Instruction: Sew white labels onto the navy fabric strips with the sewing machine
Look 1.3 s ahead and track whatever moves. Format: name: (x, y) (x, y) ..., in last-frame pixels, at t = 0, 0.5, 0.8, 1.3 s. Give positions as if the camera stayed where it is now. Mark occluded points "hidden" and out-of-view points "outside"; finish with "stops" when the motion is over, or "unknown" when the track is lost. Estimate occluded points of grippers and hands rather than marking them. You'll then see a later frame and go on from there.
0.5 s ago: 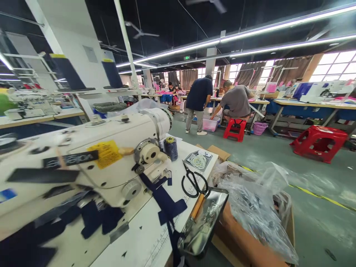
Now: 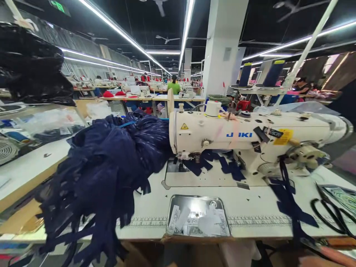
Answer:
bundle of navy fabric strips: (114, 163) (121, 158) (124, 162) (113, 167)

